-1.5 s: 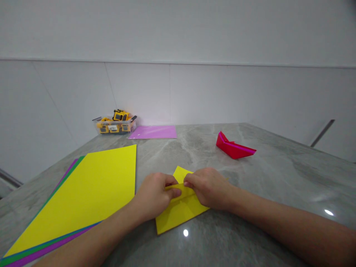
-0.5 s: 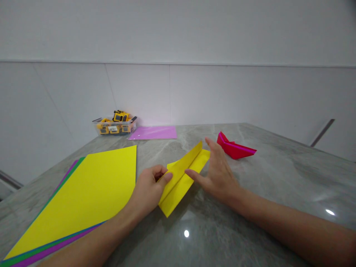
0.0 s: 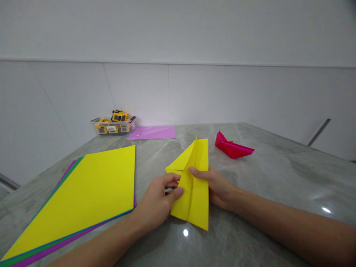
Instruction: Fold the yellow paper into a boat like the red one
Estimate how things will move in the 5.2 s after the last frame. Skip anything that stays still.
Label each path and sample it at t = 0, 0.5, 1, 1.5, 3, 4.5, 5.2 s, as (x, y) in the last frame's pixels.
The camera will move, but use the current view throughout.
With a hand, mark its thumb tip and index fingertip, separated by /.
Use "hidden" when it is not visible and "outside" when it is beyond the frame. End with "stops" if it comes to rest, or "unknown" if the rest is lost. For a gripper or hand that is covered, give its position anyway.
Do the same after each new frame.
folded yellow paper: (191, 183) (187, 200) (188, 212) (192, 214) (189, 219) (196, 220) (196, 224)
left hand: (187, 190)/(188, 182) (178, 177)/(173, 160) (187, 189)/(186, 173) (189, 209)/(186, 203) (184, 187)/(184, 206) (190, 190)/(181, 210) (187, 192)/(185, 180)
right hand: (188, 170)/(183, 168) (191, 192)/(177, 189) (190, 194)/(176, 186) (195, 194)/(179, 188) (184, 202)/(176, 198) (188, 186)/(184, 186) (194, 185)/(183, 185)

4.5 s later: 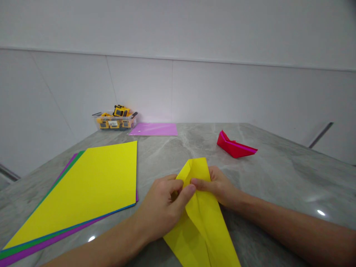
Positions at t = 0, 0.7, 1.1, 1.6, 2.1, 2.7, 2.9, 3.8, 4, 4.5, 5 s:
folded yellow paper: (199, 217) (199, 220) (206, 225) (198, 204) (191, 204) (191, 201) (190, 197) (195, 190) (195, 190) (193, 190) (193, 193)
left hand: (194, 187)/(184, 207) (191, 189)/(189, 177) (191, 186)/(186, 173) (181, 194)/(177, 187) (172, 189)/(171, 193) (164, 188)/(169, 192) (166, 184)/(172, 188) (170, 184)/(174, 180) (169, 183)/(173, 182) (172, 184)/(174, 183) (168, 184)/(170, 190)
right hand: (192, 183)/(187, 183) (198, 182)/(186, 182) (197, 178)/(186, 186) (199, 198)/(201, 190) (193, 190)/(196, 194) (194, 188)/(191, 194) (194, 183)/(191, 189) (186, 181)/(180, 181) (187, 181)/(180, 180) (191, 180)/(190, 180) (197, 188)/(198, 183)

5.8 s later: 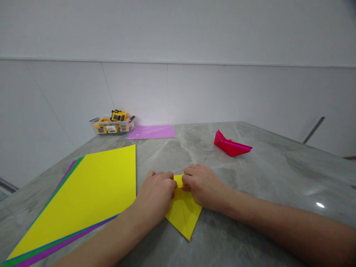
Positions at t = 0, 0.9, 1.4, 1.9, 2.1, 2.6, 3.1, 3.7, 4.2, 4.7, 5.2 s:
folded yellow paper: (182, 200) (182, 201) (181, 201) (182, 187) (182, 189) (178, 189) (189, 200) (192, 197) (192, 205) stops
left hand: (172, 189)/(176, 194) (181, 225)/(183, 206) (177, 232)/(178, 209) (173, 191)/(176, 177) (172, 186)/(176, 173) (174, 168)/(171, 171) (175, 182)/(178, 184) (183, 178)/(180, 192) (185, 180)/(177, 194) (187, 181)/(175, 193) (189, 184)/(177, 195)
right hand: (186, 185)/(187, 188) (198, 224)/(186, 211) (215, 244)/(183, 193) unknown

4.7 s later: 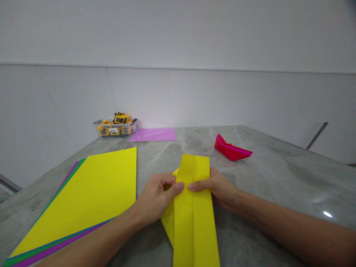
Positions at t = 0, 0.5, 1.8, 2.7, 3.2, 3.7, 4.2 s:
folded yellow paper: (191, 209) (193, 211) (194, 213) (189, 222) (179, 207) (168, 193) (161, 186)
left hand: (186, 185)/(174, 196) (188, 187)/(176, 199) (189, 191)/(174, 204) (186, 185)/(185, 182) (170, 171)/(170, 165) (158, 161)/(155, 156) (150, 156)/(144, 154)
right hand: (190, 190)/(181, 177) (192, 184)/(184, 174) (209, 147)/(197, 160) (182, 199)/(179, 202) (179, 201)/(176, 200) (180, 207)/(178, 205) (182, 211)/(179, 213)

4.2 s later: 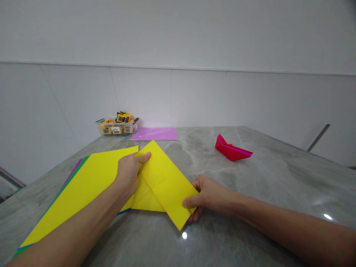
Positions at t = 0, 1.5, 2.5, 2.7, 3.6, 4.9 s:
folded yellow paper: (162, 184) (170, 168) (186, 170) (183, 195) (181, 208) (184, 206)
left hand: (152, 155)/(146, 152) (150, 151)/(152, 147) (166, 173)/(168, 172) (161, 172)/(167, 185) (188, 200)/(192, 194) (189, 210)/(194, 200)
right hand: (183, 209)/(180, 210) (192, 164)/(188, 165) (202, 153)/(200, 153) (196, 160)/(194, 161) (190, 173)/(188, 177) (188, 178)/(184, 174)

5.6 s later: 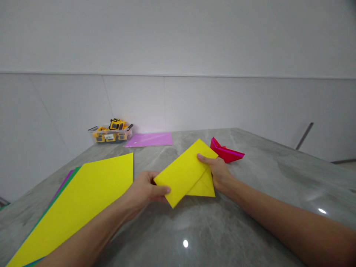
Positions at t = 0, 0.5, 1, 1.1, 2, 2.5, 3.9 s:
folded yellow paper: (188, 174) (187, 181) (187, 200) (187, 202) (187, 198) (187, 196) (184, 192)
left hand: (174, 191)/(175, 184) (177, 187)/(174, 205) (176, 197)/(170, 213) (176, 199)/(169, 213) unknown
right hand: (196, 157)/(196, 155) (195, 159)/(194, 157) (180, 193)/(186, 197) (179, 200)/(184, 201) unknown

